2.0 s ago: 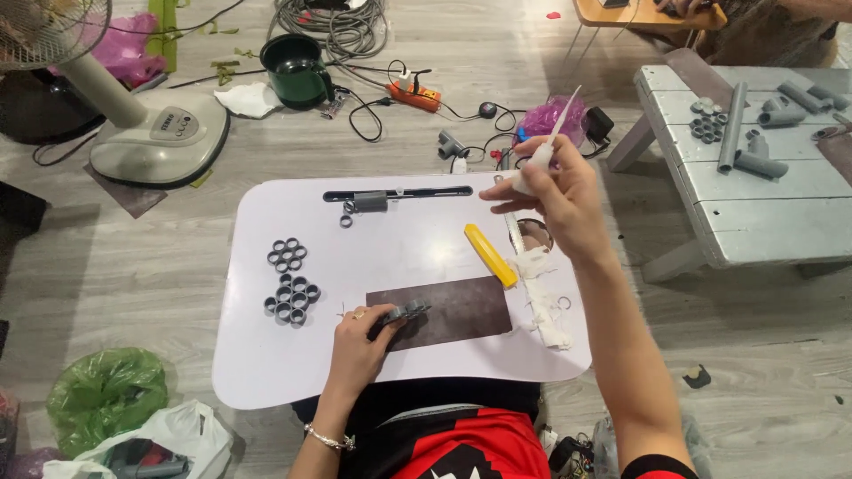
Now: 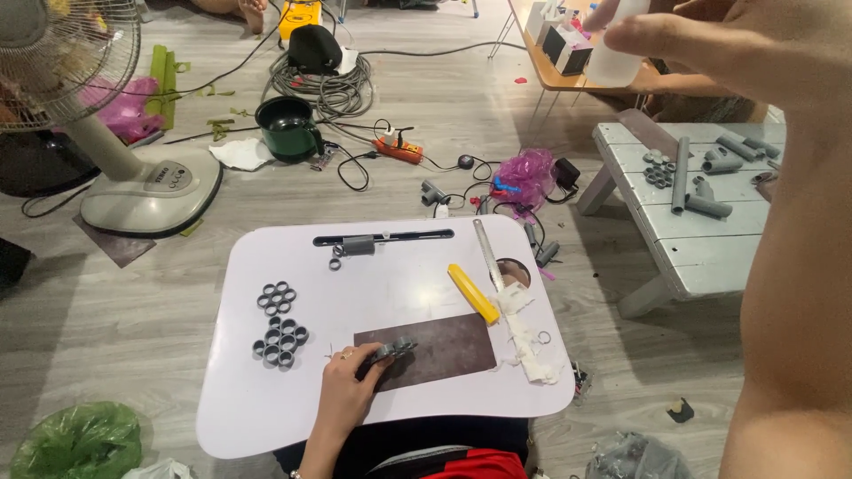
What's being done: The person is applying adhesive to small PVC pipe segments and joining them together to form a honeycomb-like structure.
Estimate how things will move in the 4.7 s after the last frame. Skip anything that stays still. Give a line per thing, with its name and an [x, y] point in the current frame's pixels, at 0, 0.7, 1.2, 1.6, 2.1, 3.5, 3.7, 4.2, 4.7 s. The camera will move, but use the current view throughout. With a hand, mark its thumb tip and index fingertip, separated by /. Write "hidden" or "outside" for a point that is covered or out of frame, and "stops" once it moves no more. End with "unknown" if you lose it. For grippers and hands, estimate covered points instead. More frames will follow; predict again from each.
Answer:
white glue bottle with long nozzle: [618, 47] [609, 59] [536, 188] [450, 326] [445, 337] [463, 331] stops
gray honeycomb cluster of PVC rings: [391, 351] [391, 352] [391, 354] [395, 353] [395, 351] [421, 364] [419, 366] [423, 360] [410, 359]
left hand: [387, 360]/[385, 351] [387, 360]/[385, 351] [387, 362]/[386, 350] [391, 362]/[387, 352] [392, 360]/[384, 354] [413, 374]/[413, 351] [416, 375]/[415, 353] [412, 368]/[414, 349] [395, 365]/[407, 359]
right hand: [602, 31]/[598, 13] [605, 55]/[595, 47] [524, 197]/[521, 196] [443, 339]/[443, 326] [438, 347]/[438, 335] [454, 331]/[458, 326] stops

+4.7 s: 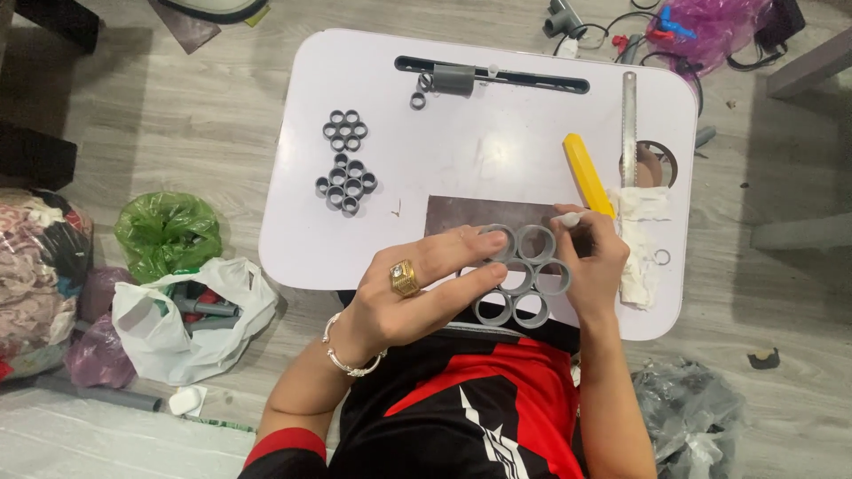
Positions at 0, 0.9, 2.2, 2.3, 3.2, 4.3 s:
white glue bottle with long nozzle: [568, 221] [565, 223] [581, 219] [583, 218] [634, 213] [625, 308]
gray honeycomb cluster of PVC rings: [514, 275] [509, 274] [510, 299] [510, 298] [511, 241] [469, 302]
left hand: [490, 276]/[510, 275] [485, 268]/[499, 275] [473, 303]/[483, 299] [475, 303]/[481, 302] [484, 270]/[477, 239] [479, 264]/[497, 247]
right hand: [557, 220]/[562, 215] [553, 221]/[558, 218] [571, 220]/[577, 197] [570, 221]/[582, 207] [634, 216]/[632, 222] [651, 304]/[635, 284]

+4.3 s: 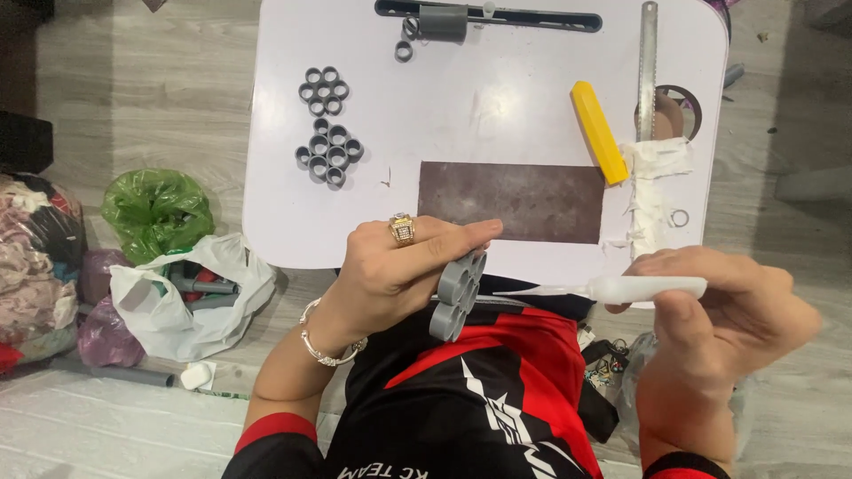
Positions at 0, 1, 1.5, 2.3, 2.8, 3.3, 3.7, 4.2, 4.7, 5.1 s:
white glue bottle with long nozzle: [636, 289] [596, 289] [576, 290] [558, 285] [562, 309] [594, 304] [608, 268] [596, 273] [552, 190] [548, 190]
gray honeycomb cluster of PVC rings: [459, 289] [471, 288] [475, 287] [474, 287] [473, 294] [470, 300] [467, 295] [474, 291] [468, 235] [467, 237]
left hand: [471, 244]/[489, 226] [455, 235]/[498, 230] [457, 235]/[499, 227] [465, 237]/[501, 229] [450, 238]/[497, 236] [471, 253]/[491, 244] [474, 263]/[488, 239] [444, 235]/[497, 233] [466, 191]/[492, 180] [457, 188]/[492, 181]
right hand: [667, 286]/[649, 260] [607, 294]/[611, 261] [566, 280]/[606, 290] [547, 260]/[583, 272] [543, 294]/[592, 304] [613, 301]/[613, 298] [646, 253]/[627, 259] [598, 266]/[600, 283] [550, 171]/[586, 183] [541, 173]/[577, 188]

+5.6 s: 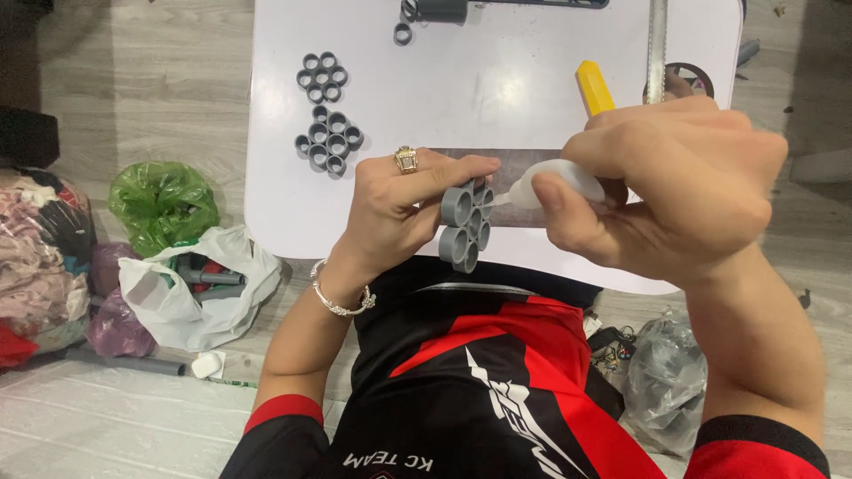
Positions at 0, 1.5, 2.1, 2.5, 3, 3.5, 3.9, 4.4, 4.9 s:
white glue bottle with long nozzle: [549, 184] [617, 185] [620, 190] [655, 197] [710, 200] [701, 203] [691, 202] [684, 203] [681, 200]
gray honeycomb cluster of PVC rings: [466, 224] [459, 219] [486, 191] [501, 186] [509, 189] [508, 207] [514, 216] [517, 230] [519, 236]
left hand: [457, 174]/[491, 166] [447, 175]/[482, 159] [454, 187]/[460, 164] [473, 185]/[470, 173] [476, 184]/[472, 171] [467, 202]/[464, 184] [471, 215]/[461, 198] [482, 233]/[465, 215] [485, 246]/[475, 221]
right hand: [544, 164]/[580, 176] [642, 160]/[630, 196] [640, 166]/[631, 206] [675, 172]/[660, 217] [751, 179]/[715, 215] [728, 182]/[704, 219] [720, 179]/[691, 218] [713, 182]/[677, 219] [711, 180]/[671, 223]

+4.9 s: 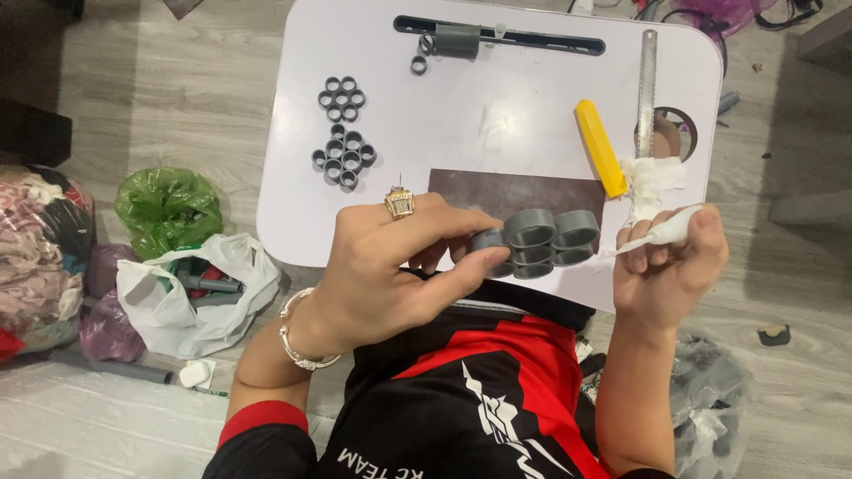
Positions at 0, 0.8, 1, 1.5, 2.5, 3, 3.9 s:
white glue bottle with long nozzle: [672, 228] [669, 225] [666, 224] [660, 226] [650, 226] [648, 227] [693, 229]
gray honeycomb cluster of PVC rings: [532, 246] [494, 309] [485, 310] [469, 306] [454, 297] [463, 291] [521, 241]
left hand: [501, 254]/[494, 230] [487, 252]/[526, 230] [498, 253]/[533, 237] [508, 263]/[537, 252] [464, 259]/[526, 239] [501, 263]/[525, 240] [478, 228]/[494, 206]
right hand: [699, 210]/[663, 249] [690, 209]/[660, 236] [686, 209]/[664, 238] [679, 210]/[660, 247] [672, 208]/[646, 240] [667, 210]/[647, 246] [726, 210]/[687, 244]

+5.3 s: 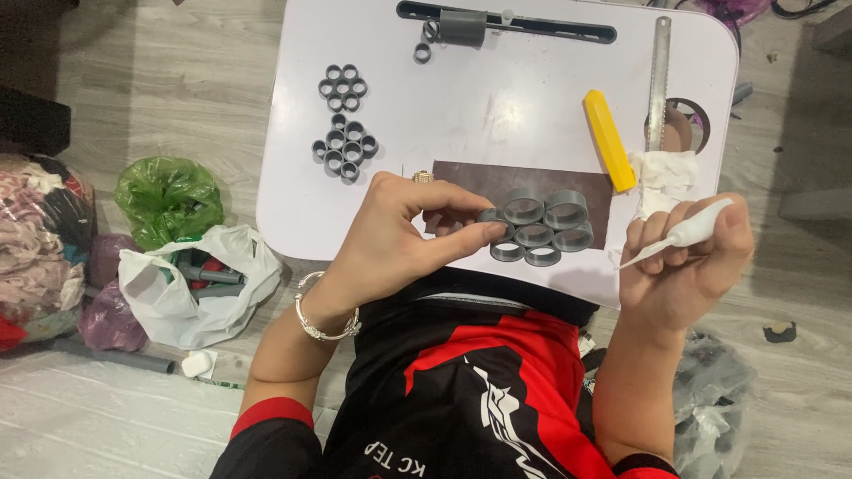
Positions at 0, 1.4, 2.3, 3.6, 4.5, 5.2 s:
white glue bottle with long nozzle: [696, 226] [688, 225] [670, 184] [512, 93] [485, 91] [482, 85]
gray honeycomb cluster of PVC rings: [534, 230] [531, 237] [494, 196] [469, 175] stops
left hand: [497, 231]/[494, 216] [498, 230]/[497, 217] [466, 185]/[467, 190] [463, 207]/[451, 151] [463, 208]/[452, 158] [464, 210]/[452, 162]
right hand: [728, 205]/[689, 244] [717, 205]/[681, 243] [695, 176]/[683, 191] [508, 93]/[498, 73] [467, 82]/[473, 67] [645, 193]/[672, 173]

